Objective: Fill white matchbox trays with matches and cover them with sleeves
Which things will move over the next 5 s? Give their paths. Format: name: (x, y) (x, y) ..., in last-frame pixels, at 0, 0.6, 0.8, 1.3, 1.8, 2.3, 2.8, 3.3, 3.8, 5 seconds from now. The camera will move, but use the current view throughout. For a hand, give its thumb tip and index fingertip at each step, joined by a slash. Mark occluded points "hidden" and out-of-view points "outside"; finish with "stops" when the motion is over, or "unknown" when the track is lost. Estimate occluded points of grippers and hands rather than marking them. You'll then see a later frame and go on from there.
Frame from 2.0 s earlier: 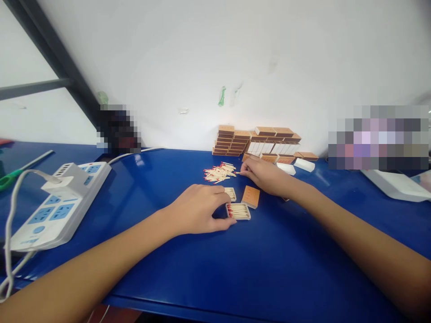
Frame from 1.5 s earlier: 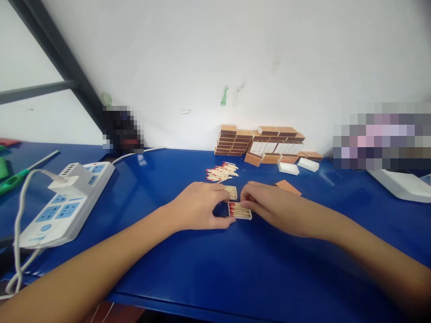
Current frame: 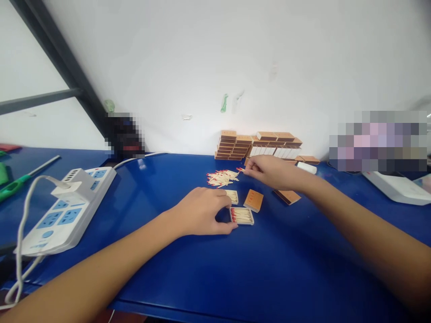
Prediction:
few red-tipped matches: (242, 170) (242, 207) (242, 212) (241, 212) (239, 214) (240, 214) hidden hidden hidden hidden
left hand: (235, 225)/(225, 215) (235, 225)/(227, 214) (235, 225)/(226, 214) (235, 224)/(225, 213) (235, 224)/(227, 214) (235, 224)/(227, 213) (236, 224)/(230, 213) (240, 223)/(235, 214) (240, 223)/(234, 214) (238, 221)/(231, 220)
right hand: (244, 171)/(252, 177) (249, 206)/(255, 213) (248, 210)/(255, 218) (247, 208)/(253, 217) (245, 216)/(253, 223) (245, 212)/(256, 220) (245, 218)/(254, 224) (248, 207)/(253, 213) (250, 212)/(255, 216) (252, 203)/(254, 210)

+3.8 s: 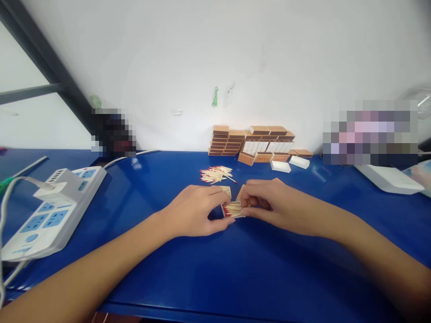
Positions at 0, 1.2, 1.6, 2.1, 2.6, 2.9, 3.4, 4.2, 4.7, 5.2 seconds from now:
white tray filled with matches: (233, 209) (233, 209) (233, 209) (232, 209) (231, 203) (231, 194) (226, 191) hidden hidden hidden
brown matchbox sleeve: (240, 193) (240, 193) (246, 196) (252, 200) (255, 203) (253, 192) (239, 191) (239, 126) stops
left hand: (232, 219)/(226, 209) (230, 217)/(223, 215) (233, 217)/(228, 202) (231, 218)/(228, 201) (231, 213)/(226, 198) (231, 205)/(226, 190) (237, 208)/(235, 178) (221, 202)/(208, 185) (220, 199)/(212, 189) (224, 198)/(221, 185)
right hand: (242, 207)/(247, 211) (244, 198)/(246, 204) (249, 194)/(246, 193) (259, 208)/(250, 194) (257, 212)/(255, 202) (254, 203)/(250, 189) (239, 202)/(232, 182) (240, 129)/(242, 123) (247, 129)/(243, 132) (269, 189)/(282, 186)

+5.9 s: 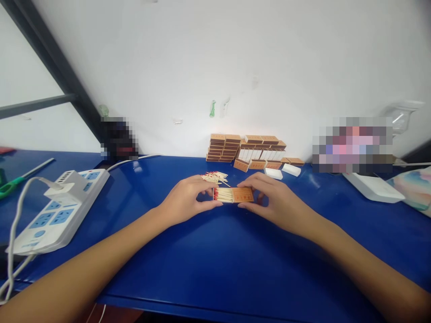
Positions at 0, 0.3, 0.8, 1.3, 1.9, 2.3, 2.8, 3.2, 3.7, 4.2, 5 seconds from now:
brown matchbox sleeve: (242, 195) (239, 196) (230, 201) (241, 198) (232, 187) (223, 131) (219, 132) stops
white matchbox tray: (291, 170) (291, 170) (291, 170) (291, 170) (291, 170) (291, 170) (291, 170) (289, 168) (223, 207) stops
left hand: (221, 204)/(221, 191) (223, 208)/(224, 191) (229, 216)/(228, 194) (240, 221)/(231, 199) (223, 198)/(225, 181) (212, 187)/(212, 174) (220, 200)/(220, 191) (219, 201)/(220, 195) (224, 217)/(217, 199) (220, 219)/(214, 209) (221, 216)/(214, 207)
right hand: (242, 203)/(238, 191) (238, 206)/(235, 192) (233, 209)/(227, 191) (234, 191)/(227, 188) (233, 195)/(230, 176) (222, 136)/(226, 129) (241, 143)/(241, 144) (289, 171)/(292, 173) (230, 208)/(228, 213) (217, 174)/(222, 175) (219, 173)/(222, 175)

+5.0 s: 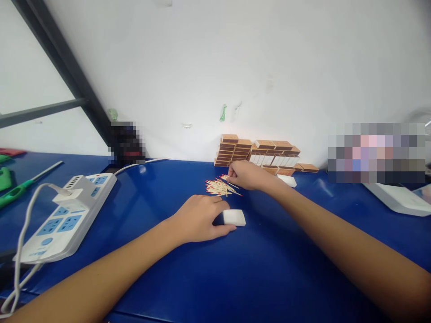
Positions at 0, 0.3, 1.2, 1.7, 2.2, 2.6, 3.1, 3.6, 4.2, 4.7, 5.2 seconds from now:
small bunch of red-tipped matches: (227, 179) (237, 184) (251, 203) (251, 203) (251, 202) (250, 201) (251, 202) (252, 202) (253, 202) (262, 195) (241, 217)
right hand: (228, 179)/(232, 181) (241, 185)/(246, 191) (255, 200)/(259, 206) (254, 201)/(259, 206) (256, 202)/(260, 207) (255, 203)/(258, 207) (253, 203)/(257, 206) (254, 203)/(259, 206) (257, 200)/(260, 204) (264, 194)/(268, 198) (244, 212)/(247, 217)

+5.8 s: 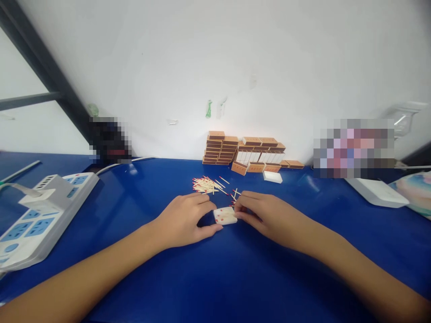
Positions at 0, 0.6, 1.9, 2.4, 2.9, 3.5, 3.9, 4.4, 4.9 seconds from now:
white matchbox tray: (225, 215) (226, 216) (225, 218) (224, 217) (224, 217) (224, 217) (224, 217) (231, 225) (227, 219)
small bunch of red-tipped matches: (227, 216) (226, 219) (226, 222) (225, 222) (225, 222) (225, 222) (225, 222) (230, 229) (227, 222)
left hand: (220, 226)/(216, 213) (221, 226)/(216, 215) (221, 228)/(215, 217) (221, 226)/(216, 216) (221, 226)/(216, 216) (220, 226)/(215, 216) (220, 225)/(216, 216) (223, 233)/(220, 222) (220, 229)/(217, 218)
right hand: (240, 211)/(240, 217) (233, 215)/(229, 219) (229, 222)/(226, 228) (229, 222)/(227, 228) (228, 223)/(226, 228) (228, 224)/(226, 228) (227, 223)/(228, 230) (236, 207)/(236, 210) (234, 211)/(234, 211)

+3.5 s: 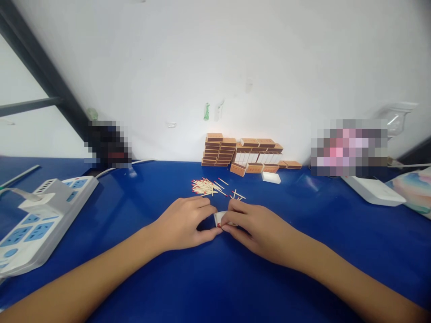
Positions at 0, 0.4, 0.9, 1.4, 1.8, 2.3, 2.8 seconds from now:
white matchbox tray: (224, 219) (224, 219) (230, 227) (226, 221) (222, 223) stops
right hand: (227, 226)/(226, 230) (227, 225)/(227, 232) (235, 209)/(235, 212) (233, 213)/(233, 213) (228, 232)/(229, 224) stops

